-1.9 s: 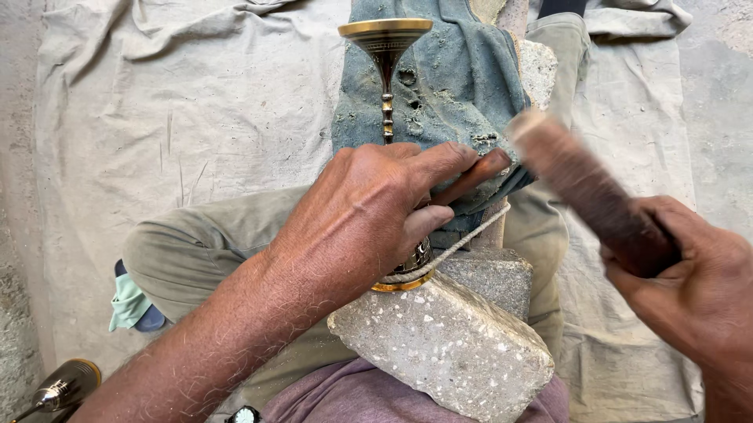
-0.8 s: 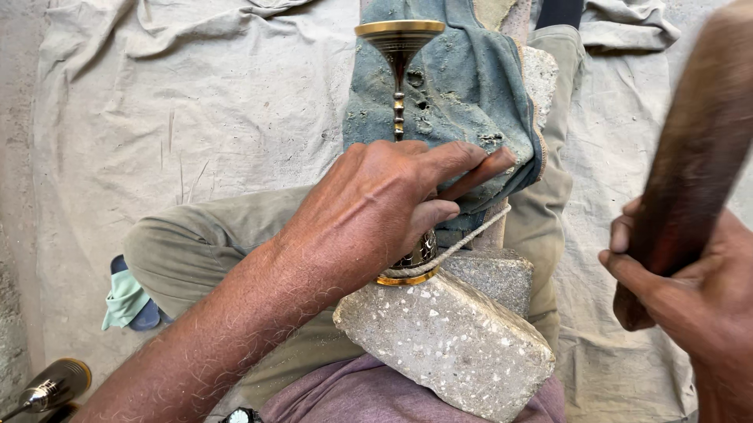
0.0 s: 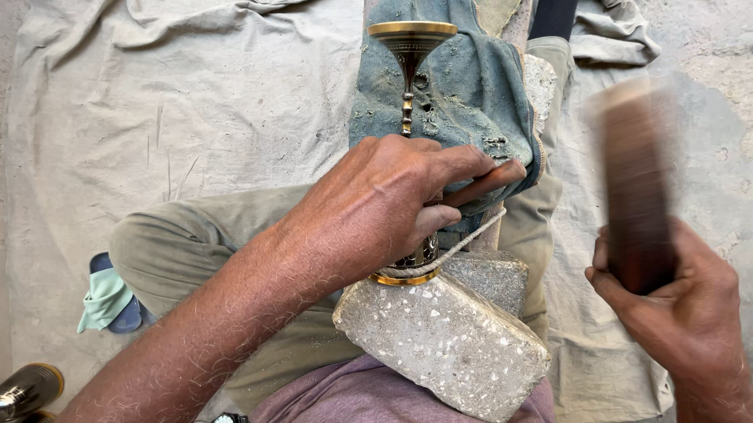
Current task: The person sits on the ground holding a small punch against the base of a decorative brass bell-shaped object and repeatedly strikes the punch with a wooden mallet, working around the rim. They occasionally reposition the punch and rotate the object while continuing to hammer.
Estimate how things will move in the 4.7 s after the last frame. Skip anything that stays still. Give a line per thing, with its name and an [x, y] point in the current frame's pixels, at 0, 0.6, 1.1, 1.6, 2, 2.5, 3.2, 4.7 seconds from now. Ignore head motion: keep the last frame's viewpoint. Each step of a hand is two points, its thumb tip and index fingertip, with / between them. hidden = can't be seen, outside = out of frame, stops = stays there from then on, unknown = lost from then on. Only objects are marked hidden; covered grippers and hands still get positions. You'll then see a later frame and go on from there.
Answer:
wooden mallet: [637, 188] [657, 166] [600, 171] [650, 131] [600, 160] [646, 134] [686, 111] [634, 186]
small brown punch: [486, 184] [470, 169] [470, 164] [469, 160] [463, 158] [459, 157] [466, 156] [473, 174]
left hand: [459, 230]/[494, 164] [450, 218]/[475, 154] [446, 211]/[470, 151] [447, 208]/[463, 148] [450, 203]/[466, 136] [445, 202]/[453, 146] [451, 200]/[463, 136] [452, 219]/[477, 146]
right hand: [597, 269]/[615, 235] [605, 256]/[624, 228] [604, 251]/[615, 221] [594, 230]/[616, 186] [614, 242]/[617, 203] [612, 238]/[632, 195] [627, 240]/[644, 199] [648, 250]/[660, 228]

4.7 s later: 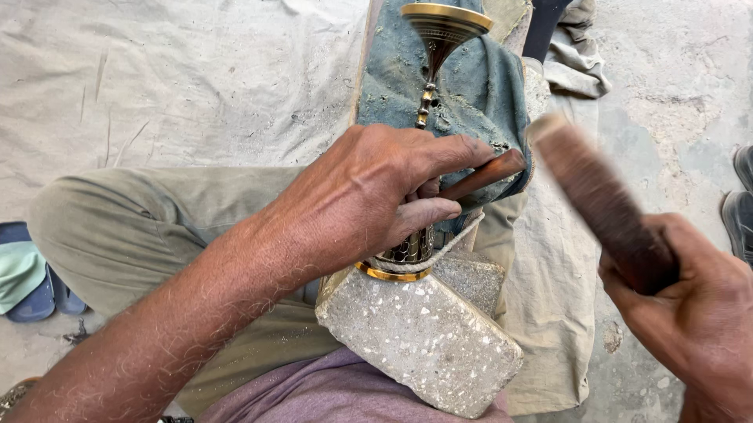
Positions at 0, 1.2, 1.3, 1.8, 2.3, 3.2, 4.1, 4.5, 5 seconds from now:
wooden mallet: [602, 206] [678, 170] [590, 196] [670, 174] [654, 315] [635, 252] [578, 271] [630, 313] [660, 319]
small brown punch: [484, 176] [485, 168] [485, 172] [485, 173] [443, 131] [481, 233] [503, 252] [508, 240] [429, 200]
engraved brass goblet: [420, 126] [420, 126] [420, 126] [420, 126] [416, 142] [416, 153] stops
left hand: [454, 220]/[491, 148] [463, 210]/[489, 153] [461, 214]/[484, 161] [461, 214]/[487, 155] [435, 185]/[444, 105] [469, 272]/[482, 221] [476, 281]/[500, 237] [495, 280]/[520, 208] [434, 247]/[434, 182]
right hand: [608, 265]/[621, 246] [605, 256]/[619, 236] [600, 269]/[610, 252] [633, 236]/[633, 228] [597, 289]/[630, 284] [553, 322]/[587, 259] [571, 330]/[594, 273] [583, 307]/[623, 274] [618, 326]/[661, 243]

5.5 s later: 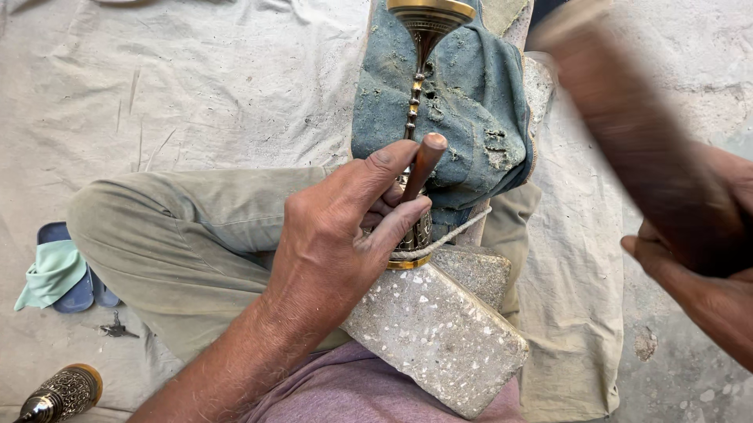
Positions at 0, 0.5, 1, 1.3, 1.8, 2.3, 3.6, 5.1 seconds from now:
wooden mallet: [641, 141] [618, 102] [581, 145] [595, 116] [611, 108] [580, 157] [598, 150] [737, 142]
small brown punch: [422, 166] [417, 159] [425, 165] [426, 167] [431, 166] [436, 169] [441, 169] [443, 167]
left hand: [426, 208]/[415, 136] [423, 202]/[408, 135] [430, 208]/[416, 148] [430, 207]/[423, 145] [432, 212]/[431, 139] [432, 213]/[434, 144] [428, 216]/[434, 146] [430, 215]/[443, 148]
right hand: [625, 245]/[634, 183] [637, 199]/[633, 136] [626, 206]/[605, 160] [615, 205]/[619, 167] [669, 186]/[679, 174] [636, 197]/[651, 169] [638, 221]/[637, 185] [643, 207]/[657, 184]

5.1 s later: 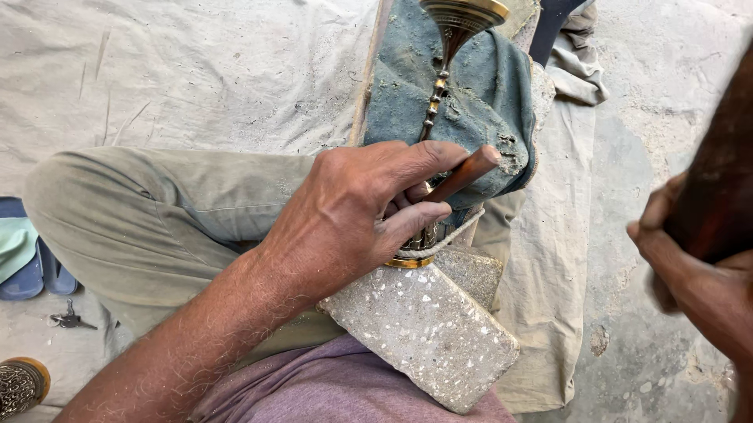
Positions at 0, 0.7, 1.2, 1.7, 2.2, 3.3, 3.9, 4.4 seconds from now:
wooden mallet: [720, 170] [719, 221] [586, 207] [727, 133] [638, 150] [703, 151] [602, 189] [601, 172]
small brown punch: [462, 175] [463, 180] [460, 197] [474, 156] [488, 165] stops
left hand: [444, 222]/[465, 157] [441, 219]/[467, 160] [437, 230]/[469, 173] [462, 205]/[479, 136] [467, 211]/[490, 150] [467, 213]/[485, 155] [470, 212]/[492, 154] [466, 215]/[481, 163]
right hand: [631, 224]/[646, 203] [639, 234]/[659, 218] [628, 251]/[646, 224] [630, 227]/[659, 193] [618, 235]/[634, 203] [610, 238]/[630, 223] [612, 247]/[639, 213] [601, 247]/[619, 234]

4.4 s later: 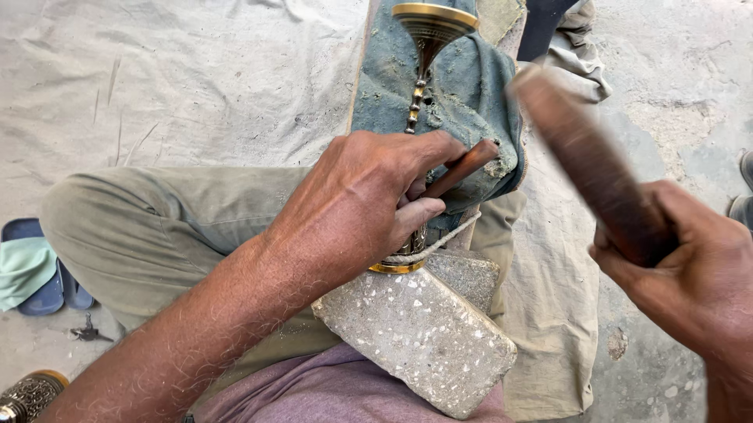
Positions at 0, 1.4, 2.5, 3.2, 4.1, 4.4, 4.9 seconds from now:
wooden mallet: [592, 168] [686, 129] [692, 130] [650, 129] [596, 175] [706, 230] [586, 196]
small brown punch: [461, 169] [454, 170] [451, 167] [449, 166] [444, 171] [452, 153] [468, 175]
left hand: [446, 216]/[456, 164] [435, 212]/[450, 152] [431, 214]/[445, 154] [433, 213]/[451, 147] [429, 212]/[447, 145] [434, 204]/[451, 145] [444, 216]/[479, 149]
right hand: [596, 245]/[614, 230] [619, 230]/[635, 207] [607, 232]/[631, 201] [613, 227]/[626, 205] [616, 234]/[636, 204] [636, 219]/[686, 170] [593, 276]/[626, 259]

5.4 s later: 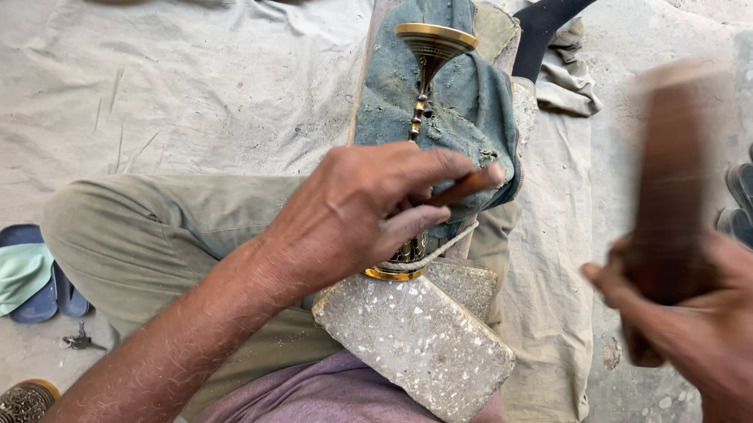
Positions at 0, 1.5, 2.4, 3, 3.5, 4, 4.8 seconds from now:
wooden mallet: [671, 206] [606, 222] [570, 237] [691, 261] [685, 239] [595, 225] [611, 228]
small brown punch: [466, 187] [454, 219] [458, 225] stops
left hand: [445, 220]/[476, 163] [440, 262]/[460, 202] [436, 262]/[455, 207] [440, 259]/[455, 206] [438, 257]/[460, 199] [439, 260]/[454, 207] [437, 261]/[453, 202]
right hand: [598, 285]/[628, 273] [575, 315]/[616, 249] [583, 310]/[591, 239] [596, 285]/[626, 238] [595, 292]/[624, 269] [591, 297]/[607, 234] [600, 294]/[630, 270]

